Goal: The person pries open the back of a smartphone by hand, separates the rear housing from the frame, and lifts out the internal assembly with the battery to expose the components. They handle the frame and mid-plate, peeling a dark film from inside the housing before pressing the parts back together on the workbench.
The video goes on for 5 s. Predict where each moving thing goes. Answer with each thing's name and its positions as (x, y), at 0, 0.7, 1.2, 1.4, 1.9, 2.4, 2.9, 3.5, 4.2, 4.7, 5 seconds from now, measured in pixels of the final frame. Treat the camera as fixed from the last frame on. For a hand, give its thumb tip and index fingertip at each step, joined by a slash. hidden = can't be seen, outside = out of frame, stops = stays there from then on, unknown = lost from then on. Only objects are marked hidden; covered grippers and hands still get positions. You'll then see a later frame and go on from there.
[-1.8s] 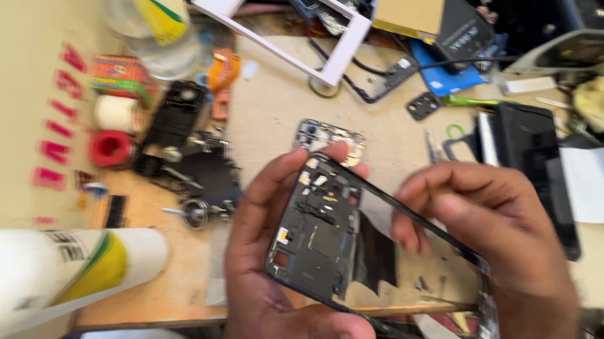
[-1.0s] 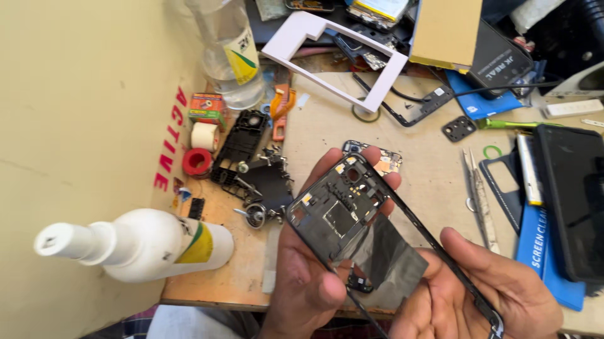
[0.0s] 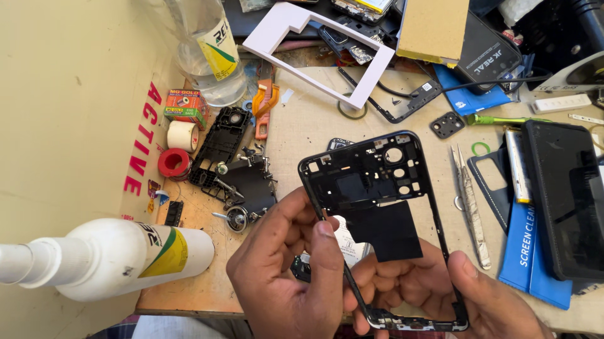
black phone housing frame with dark film: (384, 232) (381, 239) (386, 244) (387, 245) (390, 243) (388, 233) (381, 229) (376, 221) (430, 215) (451, 228) (392, 241)
opened smartphone body with battery: (342, 221) (342, 221) (342, 221) (342, 221) (342, 221) (342, 221) (342, 221) (342, 221) (343, 217) (385, 240) (368, 241)
left hand: (322, 224)/(318, 190) (324, 229)/(316, 194) (318, 231)/(330, 213) (320, 235)/(329, 221) (323, 238)/(330, 215) (336, 259)/(329, 209) (368, 268)/(354, 227) (430, 293)/(418, 240) (350, 266)/(315, 212) (399, 310)/(366, 253) (345, 298)/(319, 245)
right hand: (461, 246)/(359, 266) (454, 263)/(374, 247) (463, 268)/(385, 249) (464, 273)/(383, 247) (472, 269)/(384, 242) (473, 234)/(360, 262) (465, 229)/(351, 246) (469, 258)/(354, 253) (468, 210)/(416, 202) (449, 246)/(455, 197) (368, 273)/(440, 214)

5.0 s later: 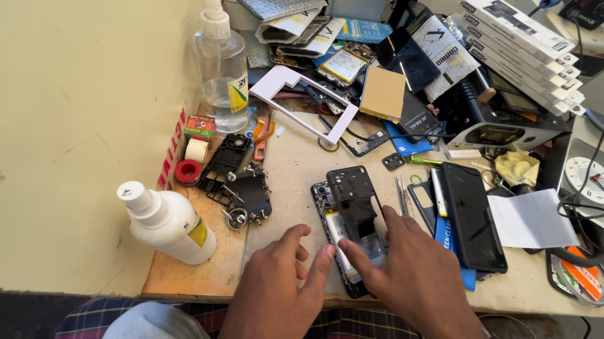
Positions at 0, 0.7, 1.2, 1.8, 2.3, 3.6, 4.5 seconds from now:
black phone housing frame with dark film: (361, 224) (344, 230) (337, 225) (343, 223) (342, 211) (354, 205) (371, 212)
left hand: (331, 253)/(309, 226) (307, 242)/(298, 229) (315, 237)/(315, 187) (323, 213)/(316, 169) (318, 206)/(308, 162) (312, 202)/(310, 174) (317, 207)/(317, 166)
right hand: (344, 243)/(391, 208) (322, 247)/(375, 209) (326, 243)/(353, 197) (328, 241)/(336, 191) (327, 232)/(332, 179) (339, 213)/(353, 171) (356, 213)/(370, 175)

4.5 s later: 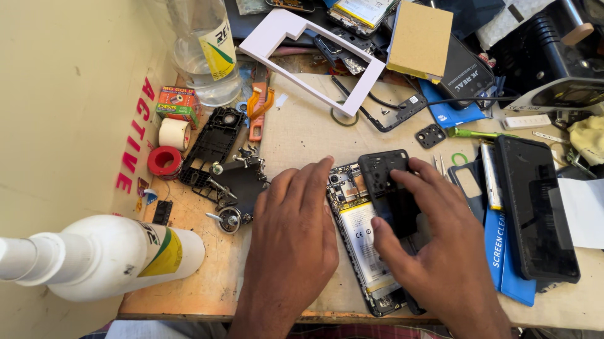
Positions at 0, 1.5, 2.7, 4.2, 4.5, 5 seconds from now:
black phone housing frame with dark film: (398, 224) (359, 225) (372, 230) (372, 242) (383, 258) (382, 251)
left hand: (326, 216)/(324, 162) (325, 225)/(331, 168) (324, 223)/(334, 159) (339, 241)/(345, 168) (334, 239)/(345, 174) (360, 249)/(348, 185)
right hand: (378, 223)/(397, 172) (337, 238)/(360, 187) (348, 259)/(349, 203) (354, 255)/(362, 196) (366, 261)/(368, 201) (361, 265)/(374, 198)

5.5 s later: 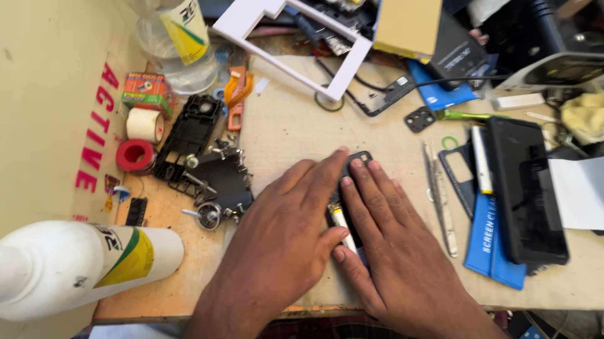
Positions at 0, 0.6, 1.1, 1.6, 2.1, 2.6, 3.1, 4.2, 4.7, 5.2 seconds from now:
black phone housing frame with dark film: (353, 226) (361, 233) (379, 238) (378, 234) (399, 260) (394, 256) (399, 255) stops
opened smartphone body with battery: (346, 232) (352, 231) (374, 231) (373, 229) (394, 245) (391, 243) (396, 246) (393, 248) (389, 243) (393, 247)
left hand: (344, 232)/(338, 147) (345, 238)/(338, 155) (357, 226)/(339, 146) (333, 174)/(334, 149) (333, 245)/(306, 195) (337, 292)/(345, 183) (331, 285)/(353, 183) (331, 292)/(352, 215) (336, 290)/(360, 195) (346, 295)/(359, 205)
right hand: (340, 248)/(350, 178) (345, 254)/(364, 189) (362, 284)/(395, 197) (359, 273)/(402, 195) (402, 304)/(391, 216) (396, 295)/(406, 206) (431, 302)/(447, 214) (446, 310)/(450, 226) (448, 305)/(453, 225) (445, 305)/(454, 221)

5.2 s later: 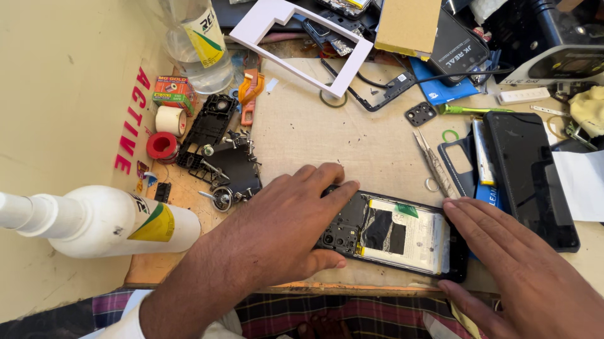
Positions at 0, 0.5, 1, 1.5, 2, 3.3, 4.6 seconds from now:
black phone housing frame with dark film: (391, 234) (392, 234) (380, 240) (374, 238) (374, 238) (372, 231) (379, 242)
opened smartphone body with battery: (394, 234) (396, 235) (383, 241) (378, 239) (376, 241) (376, 232) (380, 236)
left hand: (338, 267)/(351, 184) (359, 267)/(364, 182) (348, 272)/(340, 181) (346, 269)/(333, 180) (347, 268)/(351, 191) (346, 268)/(339, 185) (350, 237)/(351, 216)
right hand: (440, 287)/(449, 205) (432, 282)/(449, 211) (403, 295)/(418, 212) (384, 289)/(396, 207) (365, 273)/(377, 197) (380, 277)/(387, 199) (405, 244)/(408, 223)

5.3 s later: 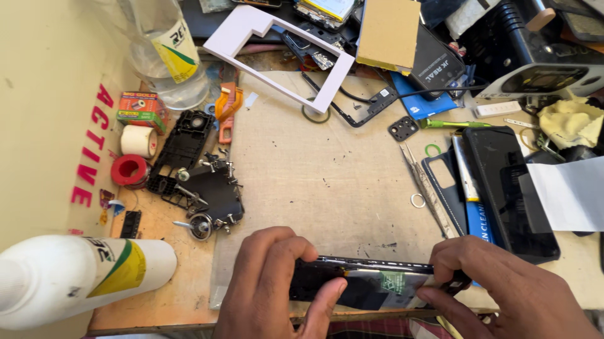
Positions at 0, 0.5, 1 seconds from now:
left hand: (336, 289)/(305, 260) (327, 301)/(289, 288) (330, 296)/(285, 288)
right hand: (428, 300)/(448, 279) (428, 290)/(444, 270) (414, 286)/(445, 260)

